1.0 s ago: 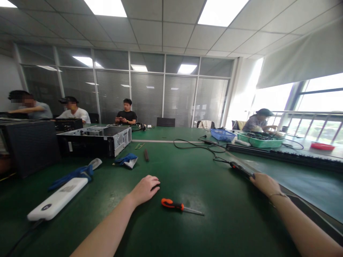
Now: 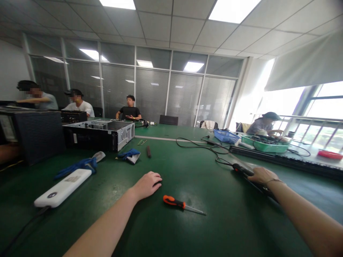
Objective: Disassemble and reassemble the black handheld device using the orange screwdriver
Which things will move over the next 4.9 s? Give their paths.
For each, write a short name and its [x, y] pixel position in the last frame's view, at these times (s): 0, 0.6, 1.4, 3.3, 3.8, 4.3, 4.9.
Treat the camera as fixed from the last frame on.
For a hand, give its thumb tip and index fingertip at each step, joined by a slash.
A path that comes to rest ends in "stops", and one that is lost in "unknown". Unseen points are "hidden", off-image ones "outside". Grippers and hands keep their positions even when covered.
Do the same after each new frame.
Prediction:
black corded handheld device: [253, 178] [254, 183] [254, 183] [261, 187] [242, 180] [228, 174] [180, 172]
black device casing cover: [249, 173] [231, 171] [224, 175] [173, 185] [174, 186] stops
left hand: [161, 185]/[164, 182] [160, 185]/[164, 182] [160, 185]/[163, 182] [158, 191]/[159, 181] stops
right hand: [250, 176]/[254, 175] [238, 177]/[237, 171] [230, 180]/[228, 175] [245, 174]/[251, 171] unknown

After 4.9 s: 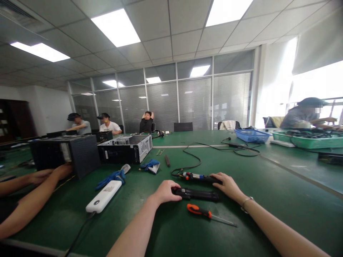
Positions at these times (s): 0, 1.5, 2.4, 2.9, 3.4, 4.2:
black corded handheld device: [203, 178] [201, 186] [200, 188] [204, 188] [204, 187] [200, 186]
black device casing cover: [196, 194] [198, 197] [198, 198] [201, 199] [199, 179] [200, 182]
left hand: [183, 200]/[183, 190] [183, 202]/[184, 191] [184, 205]/[183, 193] [184, 205]/[183, 192] [183, 189]/[182, 178] [184, 187]/[184, 178]
right hand: [216, 184]/[212, 176] [190, 176]/[189, 178] [190, 177]/[187, 180] unknown

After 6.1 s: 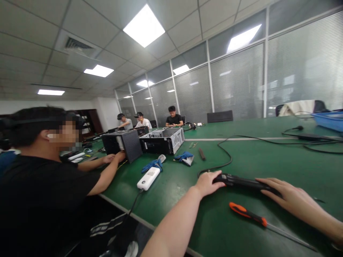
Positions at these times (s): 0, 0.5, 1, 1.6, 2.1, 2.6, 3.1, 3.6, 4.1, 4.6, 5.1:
black corded handheld device: [244, 184] [246, 184] [238, 177] [240, 178] [240, 176] [240, 176] [240, 175] [239, 176] [240, 177] [240, 176] [235, 178]
black device casing cover: [242, 181] [241, 180] [233, 174] [236, 174] [236, 173] [236, 173] [236, 172] [235, 172] [236, 174] [235, 173] [232, 175]
left hand: [224, 186]/[221, 172] [223, 184]/[223, 174] [219, 176]/[219, 168] [219, 176]/[219, 167] [218, 175]/[217, 166] [218, 175]/[218, 166] [218, 175]/[217, 166] [218, 175]/[217, 166] [218, 176]/[217, 167] [218, 176]/[218, 167] [220, 178]/[220, 169]

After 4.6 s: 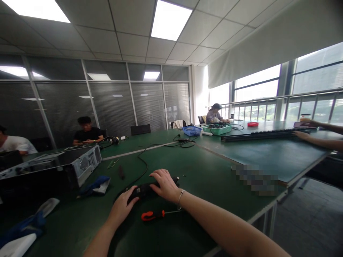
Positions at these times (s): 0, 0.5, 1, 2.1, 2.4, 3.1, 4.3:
black device casing cover: [149, 186] [147, 190] [147, 189] [151, 187] [150, 189] [150, 193] [147, 195]
orange-handled screwdriver: [162, 213] [162, 213] [162, 213] [164, 204] [167, 170] [150, 186] [140, 190]
left hand: [136, 198]/[137, 187] [137, 200]/[138, 188] [137, 199]/[138, 188] [138, 198]/[138, 187] [138, 199]/[139, 188] [140, 205]/[139, 192] [140, 207]/[139, 194]
right hand: [152, 187]/[150, 177] [155, 190]/[156, 185] [156, 191]/[156, 184] [154, 210]/[153, 203] [166, 168]/[171, 158] [149, 189]/[151, 176] [143, 193]/[137, 181]

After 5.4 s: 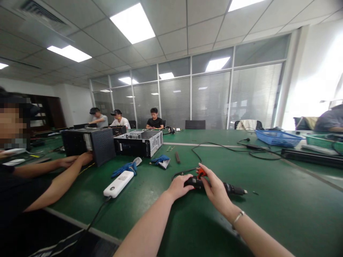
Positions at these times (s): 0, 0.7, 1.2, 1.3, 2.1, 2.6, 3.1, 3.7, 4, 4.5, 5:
black corded handheld device: [212, 186] [212, 184] [212, 185] [212, 186] [219, 189] [217, 190] [218, 190] [219, 190] [217, 189] [220, 191] [219, 191]
black device casing cover: [203, 183] [208, 181] [207, 182] [207, 183] [208, 187] [205, 188] [213, 188] [212, 187] [210, 186] stops
orange-handled screwdriver: [200, 175] [248, 170] [264, 192] [262, 192] [219, 190] [216, 190] [222, 175] [214, 173] [211, 173] [203, 166] [207, 170]
left hand: [194, 189]/[194, 177] [193, 186]/[194, 175] [193, 188]/[195, 178] [194, 188]/[194, 178] [200, 194]/[200, 182] [201, 194]/[200, 182] [200, 194]/[200, 181] [200, 194]/[200, 182] stops
right hand: [203, 178]/[199, 165] [240, 169]/[243, 165] [256, 188]/[252, 190] [257, 189]/[253, 191] [206, 180]/[206, 183] [207, 184]/[205, 185] [220, 164]/[221, 165] [210, 172]/[217, 160] [208, 173]/[214, 159] [203, 167]/[202, 151] [205, 170]/[207, 155]

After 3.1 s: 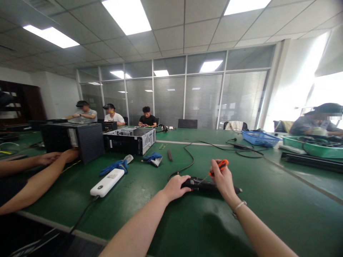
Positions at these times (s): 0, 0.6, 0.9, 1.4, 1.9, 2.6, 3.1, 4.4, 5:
black corded handheld device: [208, 187] [209, 187] [207, 186] [210, 188] [209, 188] [208, 184] [207, 185] [205, 182] [205, 180]
black device casing cover: [203, 185] [203, 184] [201, 184] [200, 185] [200, 186] [199, 182] [199, 183] [193, 179] [194, 178]
orange-handled screwdriver: [212, 173] [205, 171] [202, 171] [195, 164] [199, 168] [200, 166] [201, 165] [197, 168] [200, 165]
left hand: [191, 191]/[192, 179] [191, 191]/[192, 180] [192, 192]/[192, 181] [192, 193]/[192, 182] [192, 193]/[192, 182] [191, 189]/[191, 177] [190, 189]/[191, 177] [190, 183]/[190, 174] [190, 183]/[191, 174]
right hand: [212, 162]/[212, 164] [201, 170]/[208, 158] [199, 171]/[206, 157] [195, 165]/[194, 150] [197, 168]/[199, 153] [200, 167]/[201, 152] [202, 167]/[202, 151] [197, 169]/[195, 155] [199, 168]/[197, 152]

